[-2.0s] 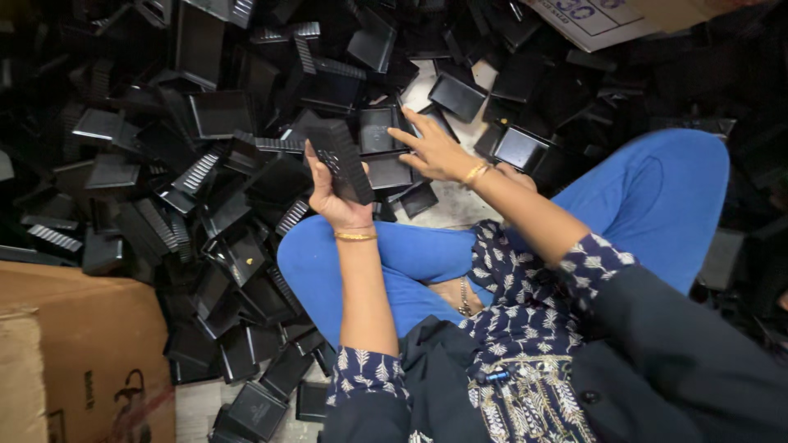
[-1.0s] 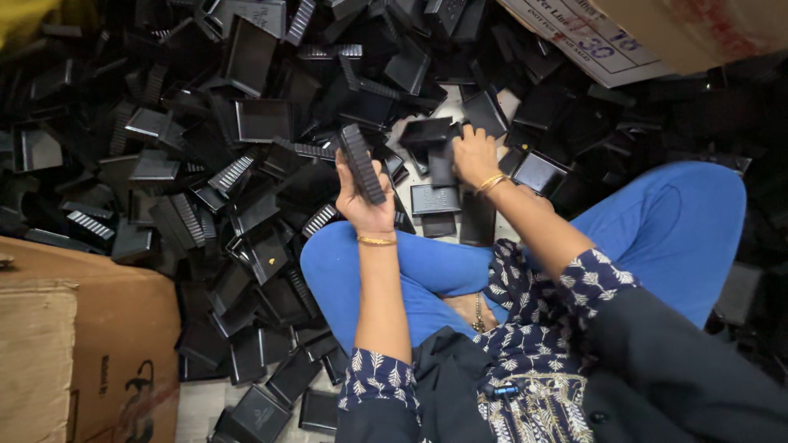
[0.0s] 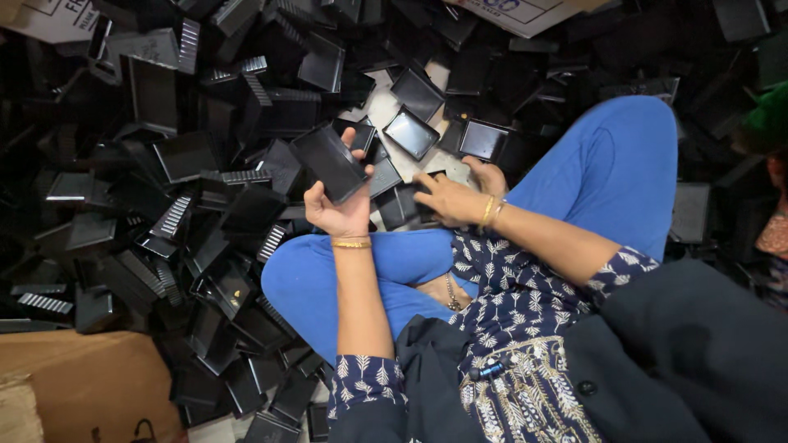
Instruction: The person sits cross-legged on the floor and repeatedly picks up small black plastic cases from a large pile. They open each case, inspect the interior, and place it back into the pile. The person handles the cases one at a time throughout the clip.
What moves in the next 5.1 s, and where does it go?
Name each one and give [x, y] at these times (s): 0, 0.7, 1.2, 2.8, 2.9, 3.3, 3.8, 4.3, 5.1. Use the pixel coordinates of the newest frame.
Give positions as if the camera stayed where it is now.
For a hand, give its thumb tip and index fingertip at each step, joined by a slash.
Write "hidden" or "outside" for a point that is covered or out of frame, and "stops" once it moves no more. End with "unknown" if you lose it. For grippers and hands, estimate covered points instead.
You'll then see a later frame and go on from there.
black plastic case half: [329, 162] [381, 147] [379, 149] hidden hidden hidden hidden hidden hidden
black plastic case half: [427, 191] [430, 173] [404, 158] hidden hidden hidden hidden hidden hidden
black plastic case half: hidden hidden hidden [436, 168] [434, 164] [434, 172] [435, 164] [417, 125] [385, 139]
left hand: [319, 186]/[328, 139] [391, 170]/[370, 134] [391, 174]/[376, 138] [443, 180]/[440, 145] [443, 197]/[450, 166] [418, 169]/[415, 163] [422, 174]/[422, 166] [409, 154]/[394, 150] [379, 136]/[330, 120]
right hand: [436, 219]/[419, 201] [426, 193]/[420, 160] [416, 177]/[414, 149] unknown

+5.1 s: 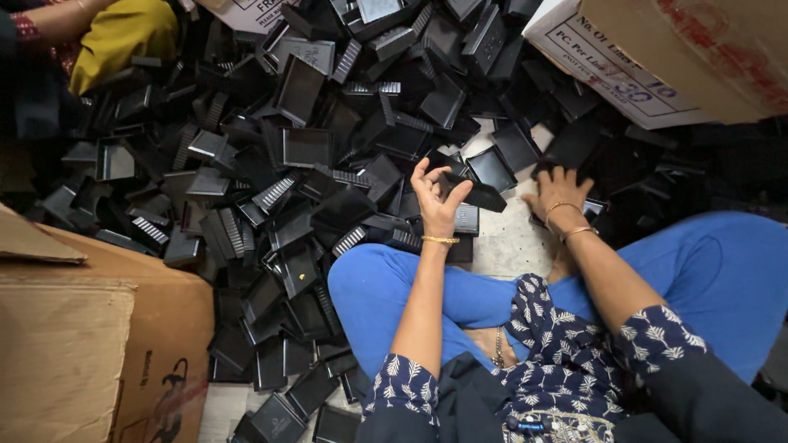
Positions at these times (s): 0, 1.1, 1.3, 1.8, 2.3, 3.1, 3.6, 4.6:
black plastic case half: [473, 191] [525, 253] [525, 265] [532, 276] [538, 268] [568, 228] hidden hidden
black ribbed plastic case half: hidden [539, 250] [539, 267] [546, 280] [544, 268] [571, 218] hidden hidden
black embossed plastic case half: [464, 219] [464, 219] [464, 219] [464, 219] [464, 219] [464, 219] [457, 219] [505, 212]
left hand: [468, 187]/[428, 160] [525, 216]/[507, 197] [535, 228]/[509, 206] [548, 247]/[523, 208] [561, 262]/[526, 206] [537, 251]/[535, 224] [476, 251]/[465, 217] [516, 217]/[505, 189]
right hand: [522, 193]/[537, 170] [548, 214]/[540, 214] [546, 235]/[537, 229] [553, 243]/[538, 223] [551, 233]/[536, 222] [604, 212]/[604, 198] unknown

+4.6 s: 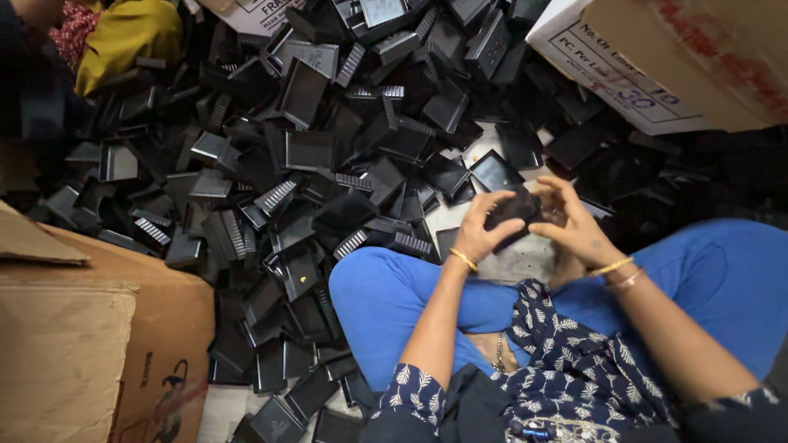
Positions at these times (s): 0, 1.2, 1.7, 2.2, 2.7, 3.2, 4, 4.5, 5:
black embossed plastic case half: [505, 218] [553, 197] hidden hidden hidden hidden hidden hidden hidden
black plastic case half: [528, 207] [557, 192] hidden hidden hidden hidden hidden hidden hidden
black plastic case half: [448, 242] [448, 242] [435, 247] [426, 241] [424, 242] [451, 189] [504, 223] [516, 213] hidden
black plastic case half: [495, 171] [495, 171] [495, 171] [495, 171] [495, 171] [497, 196] [522, 213] [522, 208] hidden
left hand: [515, 222]/[505, 194] [511, 219]/[498, 191] [469, 242]/[468, 215] [456, 243]/[456, 217] [459, 235]/[457, 231] [445, 212]/[423, 178] [500, 230]/[499, 209] [503, 227]/[495, 203] [474, 223]/[455, 184]
right hand: [533, 229]/[540, 179] [593, 197]/[602, 175] [592, 416]/[565, 401] unknown

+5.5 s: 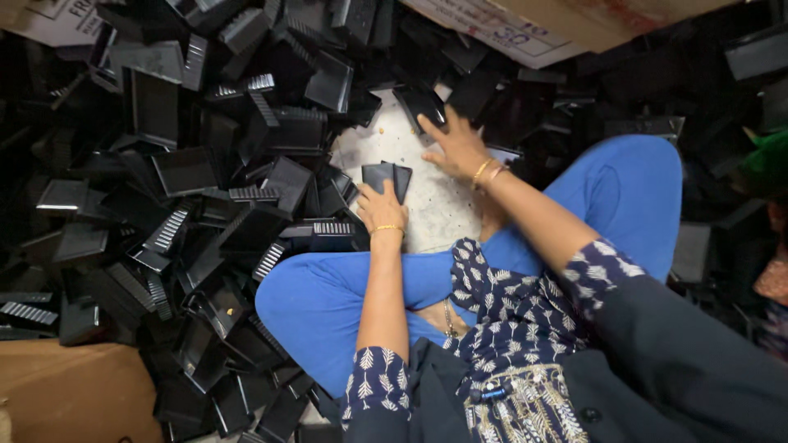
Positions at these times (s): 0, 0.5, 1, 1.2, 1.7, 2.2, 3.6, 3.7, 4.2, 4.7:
black plastic case half: [378, 180] [376, 173] [375, 171] [379, 161] [432, 182] [449, 170] hidden hidden hidden hidden
black plastic case half: hidden [448, 114] [464, 167] [457, 172] [456, 156] [459, 156] hidden hidden hidden hidden
black plastic case half: [399, 181] [384, 178] [364, 200] [364, 200] [364, 200] [364, 200] [387, 183] [391, 184] [374, 157] [383, 143]
black ribbed plastic case half: hidden hidden [466, 101] [466, 101] [466, 101] [466, 101] [466, 101] [466, 101] [461, 118] [427, 161]
black plastic case half: [421, 107] [414, 129] stops
left hand: [403, 204]/[386, 184] [401, 187]/[380, 174] [401, 188]/[374, 169] [405, 183]/[380, 158] [434, 203]/[435, 163] [447, 189]/[438, 155] [403, 201]/[386, 168] [406, 203]/[387, 161] [390, 159]/[364, 161] [414, 159]/[388, 147]
right hand: [419, 156]/[417, 114] [441, 148]/[449, 127] [472, 185]/[472, 146] [466, 184]/[464, 140] [473, 176]/[461, 127] [481, 149]/[464, 120] [456, 176]/[456, 142] [458, 184]/[454, 149] [457, 118]/[470, 102] [447, 160]/[441, 151]

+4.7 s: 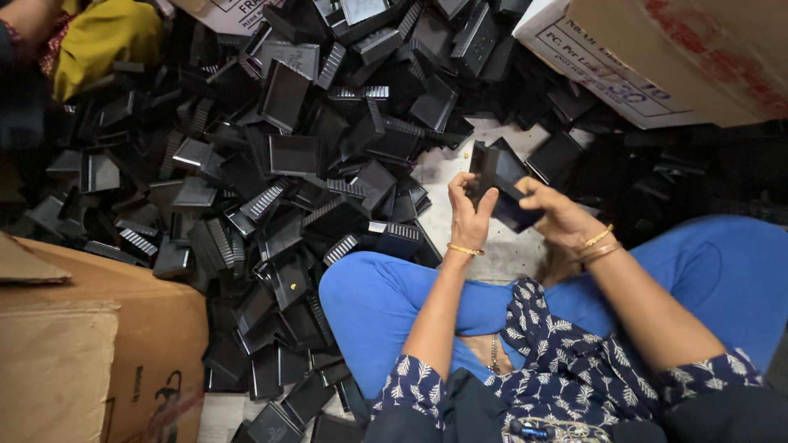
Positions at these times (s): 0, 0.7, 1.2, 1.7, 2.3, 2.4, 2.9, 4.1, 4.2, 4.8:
black plastic case half: [483, 172] [523, 198] [512, 185] hidden hidden hidden hidden hidden hidden hidden
black ribbed plastic case half: [513, 197] [533, 191] [511, 182] hidden hidden hidden hidden hidden hidden hidden
black plastic case half: [504, 162] [504, 162] [504, 162] [504, 162] [502, 165] [481, 189] [474, 183] [471, 205] [475, 208] [499, 226]
left hand: [493, 191]/[470, 174] [520, 226]/[511, 183] [486, 203]/[472, 182] [495, 221]/[503, 184] [484, 213]/[499, 181] [484, 215]/[488, 192] [476, 197]/[469, 193] [487, 216]/[462, 174] [493, 208]/[461, 167] [512, 243]/[506, 196]
right hand: [524, 200]/[520, 190] [522, 228]/[522, 158] [509, 198]/[516, 162] [660, 86]/[674, 70] [528, 159]/[538, 116] [527, 155]/[533, 112] [513, 122]/[514, 113] [530, 215]/[535, 178] [531, 216]/[533, 179] [519, 244]/[522, 187]

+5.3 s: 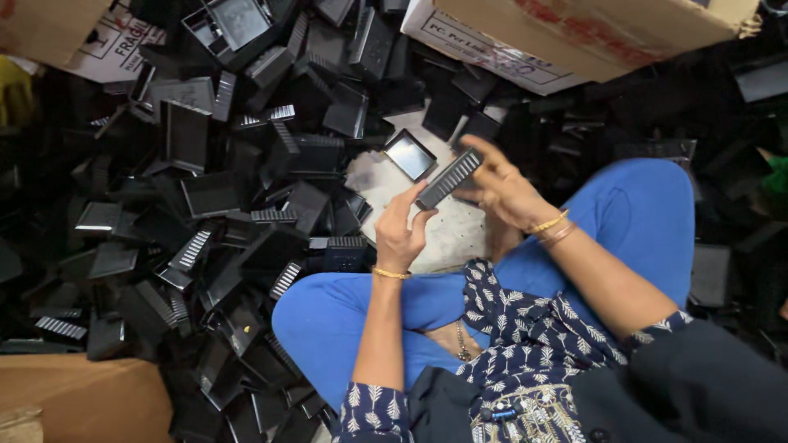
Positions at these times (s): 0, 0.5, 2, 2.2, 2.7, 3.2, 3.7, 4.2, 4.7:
black plastic case half: [410, 155] [410, 155] [436, 182] [444, 182] [438, 168] hidden hidden hidden hidden
black ribbed plastic case half: hidden hidden [451, 178] [456, 178] [443, 164] hidden hidden hidden hidden
black plastic case half: [480, 188] [480, 188] [480, 188] [480, 188] [480, 188] [480, 188] [452, 208] [379, 225] [405, 193]
black ribbed plastic case half: hidden hidden [433, 130] [433, 130] [433, 130] [433, 130] [445, 146] [418, 181] [440, 201]
left hand: [430, 209]/[422, 183] [412, 191]/[397, 158] [456, 212]/[435, 166] [461, 217]/[436, 164] [434, 198]/[425, 171] [458, 216]/[476, 185] [447, 210]/[446, 203] [409, 225]/[376, 199] [425, 206]/[401, 191]

